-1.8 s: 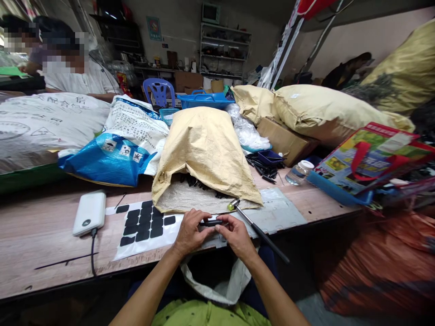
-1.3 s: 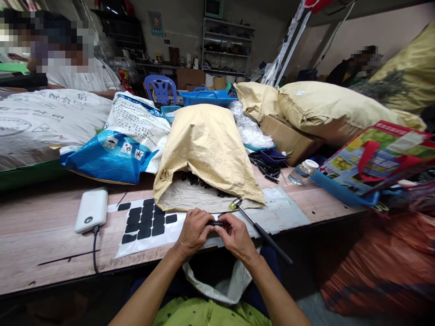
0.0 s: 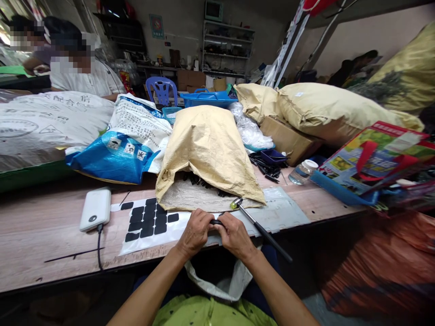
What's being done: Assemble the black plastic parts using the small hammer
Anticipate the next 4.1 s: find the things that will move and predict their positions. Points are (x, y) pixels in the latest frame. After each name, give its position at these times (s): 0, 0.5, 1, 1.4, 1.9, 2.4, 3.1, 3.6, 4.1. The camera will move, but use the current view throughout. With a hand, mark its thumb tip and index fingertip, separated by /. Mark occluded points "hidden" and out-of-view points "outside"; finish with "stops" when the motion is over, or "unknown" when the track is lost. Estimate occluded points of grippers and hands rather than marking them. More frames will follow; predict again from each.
small hammer with black handle: (259, 227) (259, 227) (259, 227) (259, 227) (259, 227) (259, 227) (248, 226) (234, 237) (236, 235)
right hand: (219, 224)/(218, 228) (219, 224)/(217, 223) (218, 227)/(216, 218) (218, 225)/(216, 216) (219, 227)/(217, 216) (222, 225)/(219, 216) (243, 221)/(245, 219) (232, 232)/(224, 217) (233, 230)/(225, 216)

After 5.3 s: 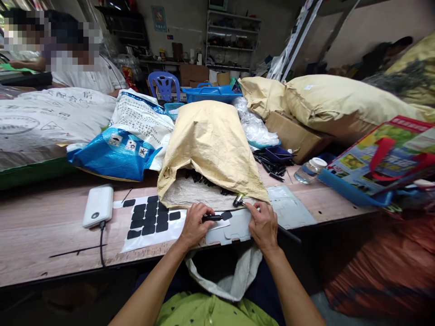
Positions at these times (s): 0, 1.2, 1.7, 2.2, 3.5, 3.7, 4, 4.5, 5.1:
black plastic part: hidden hidden (218, 189) (218, 214) (221, 220) (223, 221) (220, 219) (218, 222) (223, 221)
left hand: (211, 220)/(214, 216) (231, 228)/(232, 233) (221, 193)/(217, 196) (218, 218)/(216, 216) (220, 224)/(224, 218) (220, 224)/(224, 219) (217, 221)/(222, 219) (216, 222)/(218, 224) (216, 220)/(222, 220)
right hand: (256, 213)/(246, 203) (249, 209)/(247, 202) (249, 209)/(247, 202) (247, 210)/(244, 198) (225, 222)/(224, 217) (224, 226)/(225, 222) (221, 223)/(223, 223) stops

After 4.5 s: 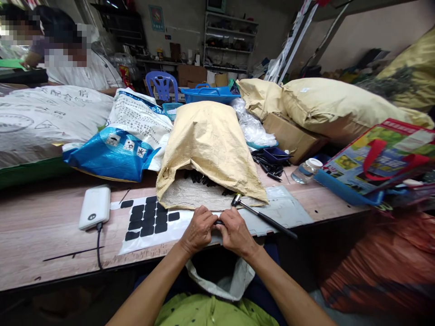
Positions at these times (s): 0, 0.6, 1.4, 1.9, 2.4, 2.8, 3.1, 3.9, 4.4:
small hammer with black handle: (261, 216) (261, 216) (261, 216) (250, 221) (237, 235) (242, 234) (258, 219) (262, 218) (263, 217)
black plastic part: (218, 222) (223, 221) (217, 217) (216, 215) (212, 216) (214, 215) (215, 216) (224, 229) hidden
left hand: (215, 222)/(218, 225) (216, 221)/(221, 220) (218, 220)/(217, 217) (218, 219)/(217, 214) (217, 217)/(217, 216) (216, 218)/(217, 215) (215, 219)/(214, 216) (223, 232)/(224, 230) (215, 273)/(214, 263)
right hand: (221, 223)/(221, 227) (219, 223)/(223, 227) (243, 212)/(244, 204) (249, 218)/(245, 215) (240, 236)/(230, 221) (243, 233)/(235, 218) (258, 219)/(254, 211) (258, 214)/(256, 207) (258, 214)/(256, 207)

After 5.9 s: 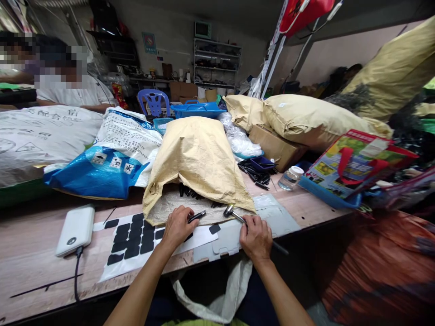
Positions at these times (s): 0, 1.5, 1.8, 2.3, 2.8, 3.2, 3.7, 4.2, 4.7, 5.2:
small hammer with black handle: (251, 227) (251, 227) (250, 228) (226, 235) (226, 233) (237, 229) (245, 231) stops
black plastic part: (196, 216) (193, 219) (193, 220) (198, 220) (199, 220) (198, 218) (197, 221) (202, 225) (202, 229) (200, 222)
left hand: (196, 220)/(193, 217) (195, 222)/(197, 215) (196, 221)/(196, 218) (201, 223)/(201, 219) (202, 223)/(202, 218) (200, 222)/(200, 217) (199, 223)/(200, 218) (201, 226)/(203, 224) (198, 231)/(203, 233) (198, 220)/(203, 223)
right hand: (245, 224)/(244, 217) (244, 223)/(244, 218) (246, 222)/(244, 219) (223, 230)/(217, 220) (223, 230)/(217, 219) (234, 226)/(230, 217) (218, 226)/(214, 217) (204, 230)/(206, 227) (206, 234)/(207, 234) (211, 231)/(212, 230)

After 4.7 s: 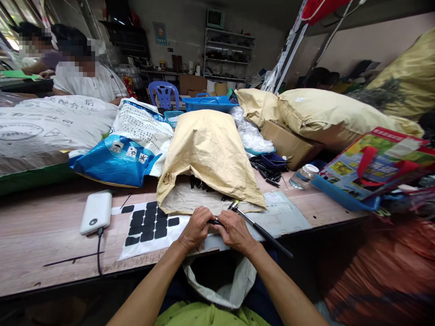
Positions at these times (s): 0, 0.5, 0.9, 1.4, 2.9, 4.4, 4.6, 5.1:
black plastic part: hidden hidden hidden hidden (213, 206) (228, 229) (225, 230) (222, 232)
left hand: (209, 222)/(214, 224) (210, 211)/(214, 216) (214, 216)/(217, 222) (214, 277)/(216, 277) (215, 201)/(211, 212) (221, 228)/(226, 227) (219, 228)/(224, 227) (216, 232)/(223, 232)
right hand: (217, 226)/(218, 226) (223, 223)/(224, 222) (225, 224)/(225, 224) (230, 221)/(229, 223) (227, 223)/(226, 222) (226, 230)/(226, 234) (223, 233)/(228, 235) (219, 236)/(226, 239)

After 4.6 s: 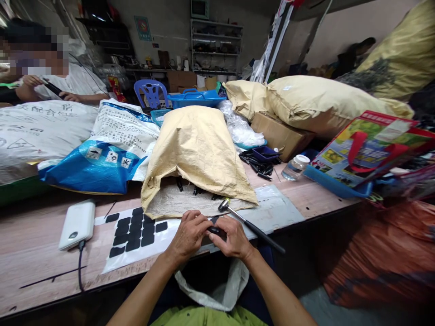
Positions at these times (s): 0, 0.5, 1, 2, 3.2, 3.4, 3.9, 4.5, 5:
small hammer with black handle: (249, 225) (249, 225) (249, 225) (248, 224) (226, 233) (220, 229) (222, 229) (245, 215) (244, 216)
black plastic part: (214, 230) (211, 234) (207, 230) (200, 223) (197, 214) (199, 214) (197, 214) (199, 214) (215, 267)
left hand: (208, 229)/(214, 228) (205, 233)/(212, 233) (211, 210)/(215, 226) (204, 225)/(205, 220) (200, 217)/(201, 212) (200, 217)/(200, 212) (199, 217)/(200, 212) (200, 217)/(200, 213) (215, 270)/(217, 267)
right hand: (212, 234)/(217, 236) (208, 238)/(215, 240) (199, 246)/(200, 242) (232, 219)/(229, 208) (223, 227)/(217, 216) (216, 225)/(208, 212) (218, 224)/(211, 213) (237, 212)/(231, 206) (236, 213)/(233, 209)

